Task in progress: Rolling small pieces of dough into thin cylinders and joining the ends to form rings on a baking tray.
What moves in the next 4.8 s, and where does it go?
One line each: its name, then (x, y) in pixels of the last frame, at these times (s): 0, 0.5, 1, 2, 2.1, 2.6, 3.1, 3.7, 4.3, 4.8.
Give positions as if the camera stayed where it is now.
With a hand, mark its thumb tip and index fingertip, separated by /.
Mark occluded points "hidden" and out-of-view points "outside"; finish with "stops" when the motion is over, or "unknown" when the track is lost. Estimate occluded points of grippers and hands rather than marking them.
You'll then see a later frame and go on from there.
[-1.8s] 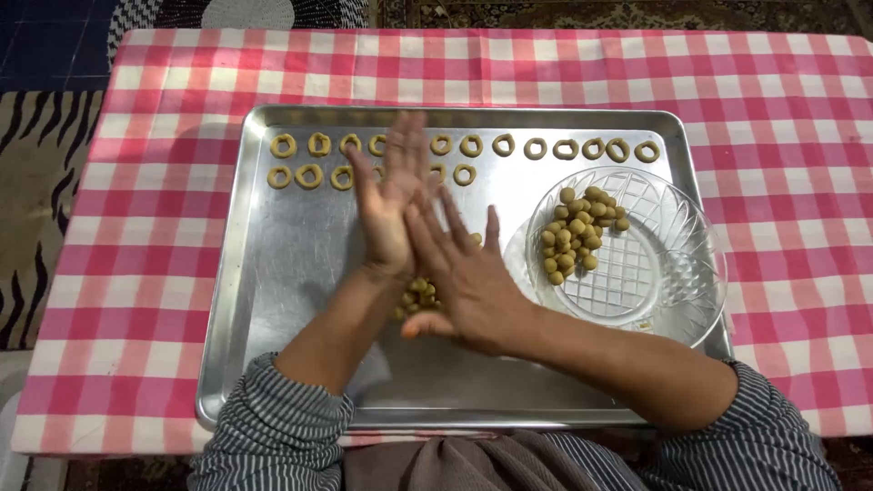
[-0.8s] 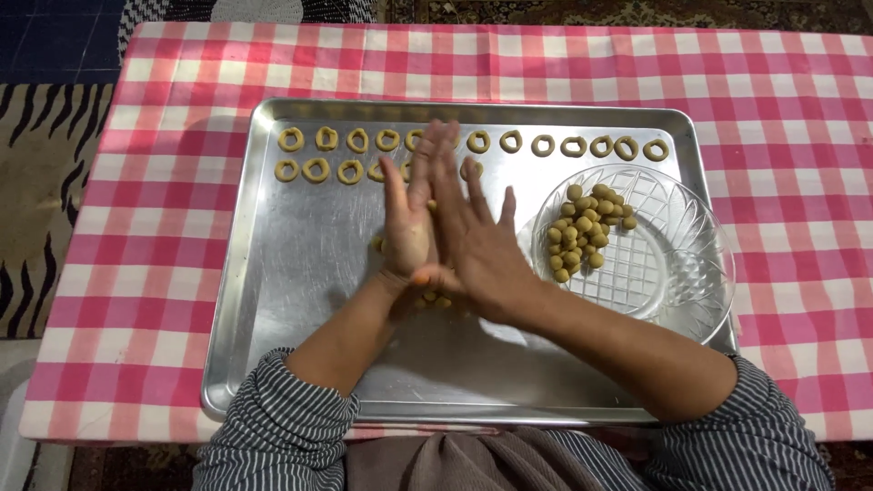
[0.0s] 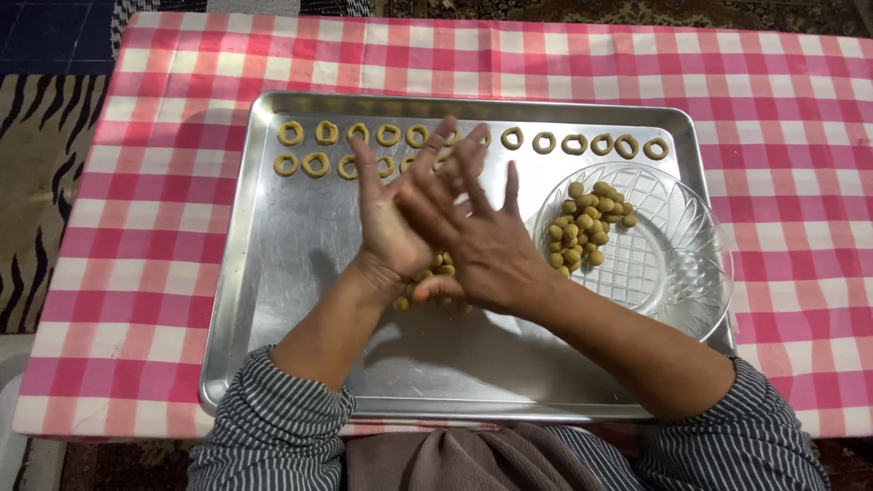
left hand: (351, 144)/(456, 120) (350, 150)/(433, 120) (364, 146)/(469, 121) (362, 151)/(469, 128) (359, 150)/(459, 131) (369, 149)/(476, 134) (363, 154)/(465, 134) (360, 153)/(465, 130) (352, 155)/(454, 128) (353, 150)/(453, 123)
right hand: (413, 299)/(399, 188) (412, 323)/(388, 209) (428, 279)/(430, 158) (425, 320)/(405, 198) (417, 329)/(386, 218) (432, 284)/(430, 157) (416, 305)/(401, 186) (419, 293)/(410, 174) (416, 323)/(383, 211) (412, 334)/(386, 216)

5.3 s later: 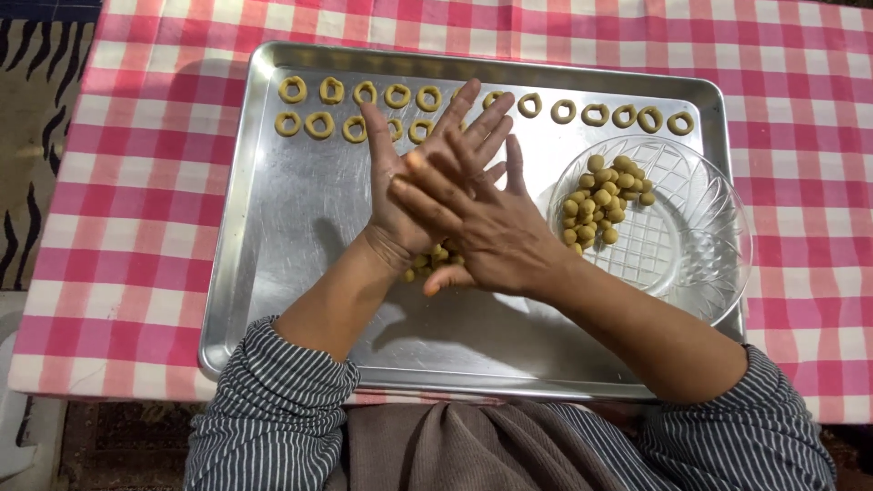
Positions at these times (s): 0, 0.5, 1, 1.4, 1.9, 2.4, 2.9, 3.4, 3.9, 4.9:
yellow dough piece: hidden (446, 166) (458, 142) (464, 121) (478, 141) (485, 141) (502, 134) (520, 135) stops
left hand: (361, 107)/(475, 82) (361, 104)/(484, 78) (473, 150)/(499, 126) (452, 123)/(453, 106) (476, 126)/(458, 112) (474, 133)/(480, 117) (507, 134)/(503, 117) (515, 131)/(520, 128) (501, 140)/(506, 139) (458, 158)/(465, 145)
right hand: (426, 292)/(391, 184) (463, 222)/(463, 95) (478, 153)/(485, 146) (490, 141)/(495, 125) (498, 130)/(496, 114) (488, 139)/(498, 125) (501, 118)/(505, 119) (532, 131)/(528, 129) (530, 138)/(528, 125) (544, 184)/(542, 193)

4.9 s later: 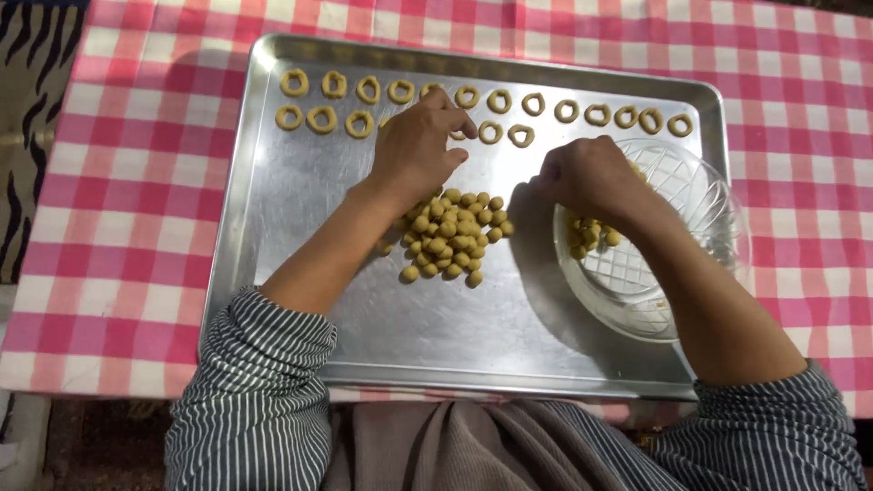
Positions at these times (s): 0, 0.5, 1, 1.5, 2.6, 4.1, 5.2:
yellow dough piece: hidden hidden hidden (456, 207) hidden (449, 201) (432, 205)
glass bowl of dough balls: (652, 239) (669, 257) (677, 257) stops
left hand: (462, 154)/(470, 140) (445, 175)/(449, 157) (467, 157)/(470, 147) (416, 153)/(481, 115) (378, 130)/(487, 117) (385, 129)/(500, 121) (382, 134)/(491, 118)
right hand: (547, 181)/(545, 190) (556, 215)/(550, 186) (474, 233)/(472, 240) (442, 276)/(473, 163) (406, 322)/(424, 205) (428, 287)/(455, 166) (424, 298)/(434, 184)

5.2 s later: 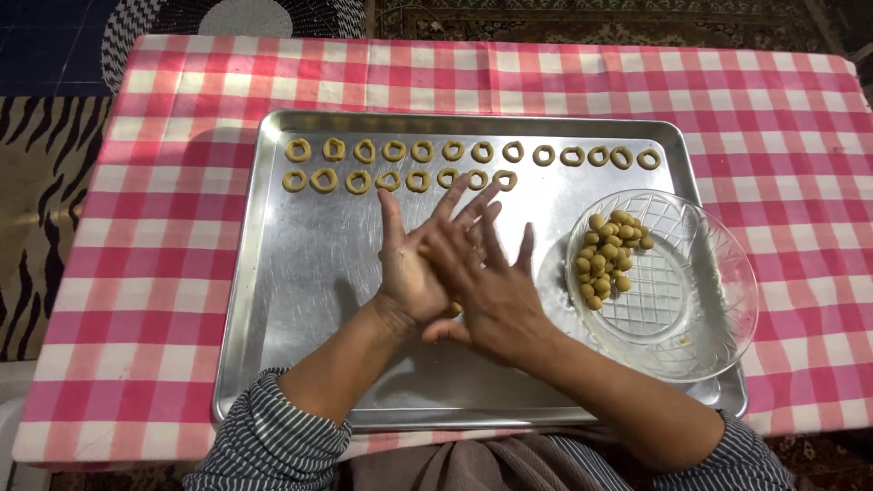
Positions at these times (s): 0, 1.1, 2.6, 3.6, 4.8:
yellow dough piece: (426, 251) hidden hidden (453, 257) (482, 227)
left hand: (377, 193)/(471, 172) (372, 192)/(467, 174) (366, 194)/(468, 172) (412, 199)/(498, 188) (456, 199)/(457, 192)
right hand: (424, 338)/(426, 232) (415, 344)/(418, 235) (416, 341)/(421, 231) (448, 273)/(449, 243) (503, 238)/(504, 218)

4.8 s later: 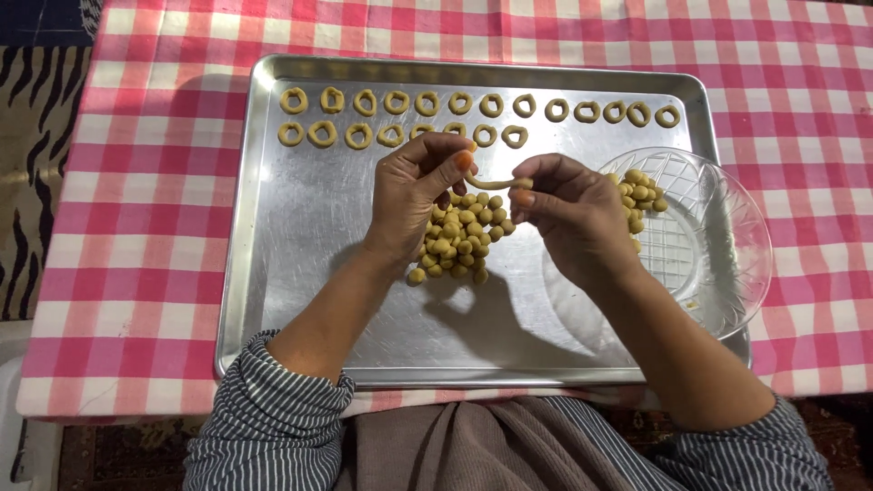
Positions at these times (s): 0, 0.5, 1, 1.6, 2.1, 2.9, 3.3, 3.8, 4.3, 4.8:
yellow dough piece: (494, 184) (491, 185) (487, 176) (562, 148) (556, 145) stops
left hand: (467, 153)/(468, 145) (484, 167)/(480, 150) (480, 165)/(476, 158) (552, 138)/(546, 138) (544, 143)/(546, 135) (524, 148)/(531, 138) (532, 143)/(533, 140) (548, 145)/(539, 147) (546, 141)/(541, 143) (543, 139)/(539, 142)
right hand: (516, 195)/(517, 175) (492, 176)/(498, 143) (476, 167)/(483, 153) (550, 138)/(557, 136) (553, 136)/(549, 129) stops

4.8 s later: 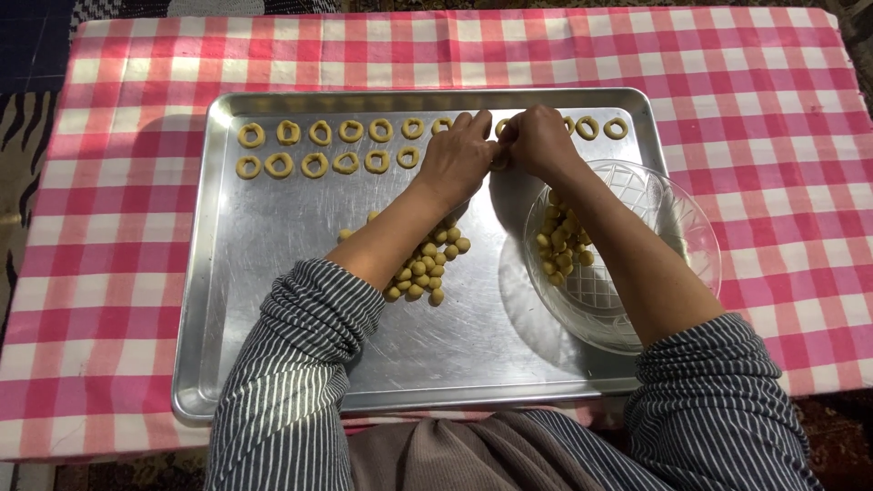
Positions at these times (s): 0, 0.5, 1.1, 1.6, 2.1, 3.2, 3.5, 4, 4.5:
left hand: (492, 155)/(490, 158) (492, 160)/(488, 164) (488, 158)/(488, 164) (531, 171)/(546, 154) (556, 156)/(557, 167) (424, 181)/(438, 162) (362, 152)/(419, 127) (306, 161)/(374, 114) (309, 164)/(395, 119)
right hand: (504, 152)/(502, 147) (502, 154)/(501, 145) (507, 145)/(504, 142) (564, 145)/(585, 156) (597, 145)/(613, 174) (456, 226)/(454, 217) (415, 238)/(406, 215) (364, 322)/(384, 211) (358, 343)/(376, 221)

